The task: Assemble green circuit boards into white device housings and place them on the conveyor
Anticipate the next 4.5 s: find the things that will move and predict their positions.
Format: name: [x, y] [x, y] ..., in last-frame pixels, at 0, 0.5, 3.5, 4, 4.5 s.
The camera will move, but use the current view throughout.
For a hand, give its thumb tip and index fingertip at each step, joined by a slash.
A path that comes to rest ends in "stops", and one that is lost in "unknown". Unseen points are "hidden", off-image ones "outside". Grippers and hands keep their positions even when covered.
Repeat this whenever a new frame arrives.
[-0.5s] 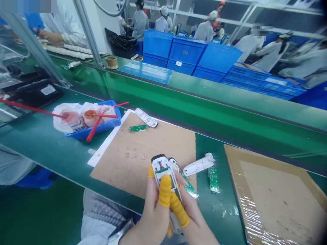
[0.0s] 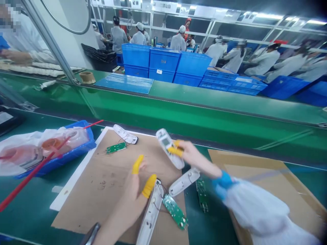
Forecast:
white housing with wired green circuit board: [170, 148] [183, 123] [215, 150] stops
white housing with wired green circuit board: [151, 213] [151, 213] [161, 230] [162, 232] outside
left hand: [151, 176]/[146, 164] [132, 165]/[140, 153] outside/[169, 210] [164, 229]/[178, 207] [140, 218]/[172, 214]
right hand: [167, 149]/[168, 150] [183, 119]/[185, 119] unknown

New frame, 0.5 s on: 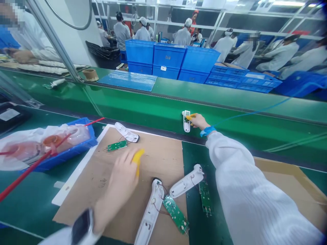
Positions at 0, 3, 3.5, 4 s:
white housing with wired green circuit board: [186, 121] [221, 154] stops
white housing with wired green circuit board: [151, 213] [159, 234] [160, 237] outside
left hand: [132, 164]/[141, 152] outside/[169, 213] [162, 234]/[178, 211] [136, 223]/[171, 219]

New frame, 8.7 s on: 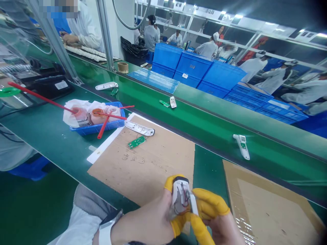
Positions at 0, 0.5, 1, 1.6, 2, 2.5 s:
white housing with wired green circuit board: [182, 201] [182, 201] [179, 206] [183, 221] [184, 225] [177, 196]
left hand: [187, 236]/[185, 205] [181, 201]/[199, 192] [175, 187]/[195, 191] [187, 183]/[204, 194] [190, 180]/[204, 190] [182, 174]/[193, 178]

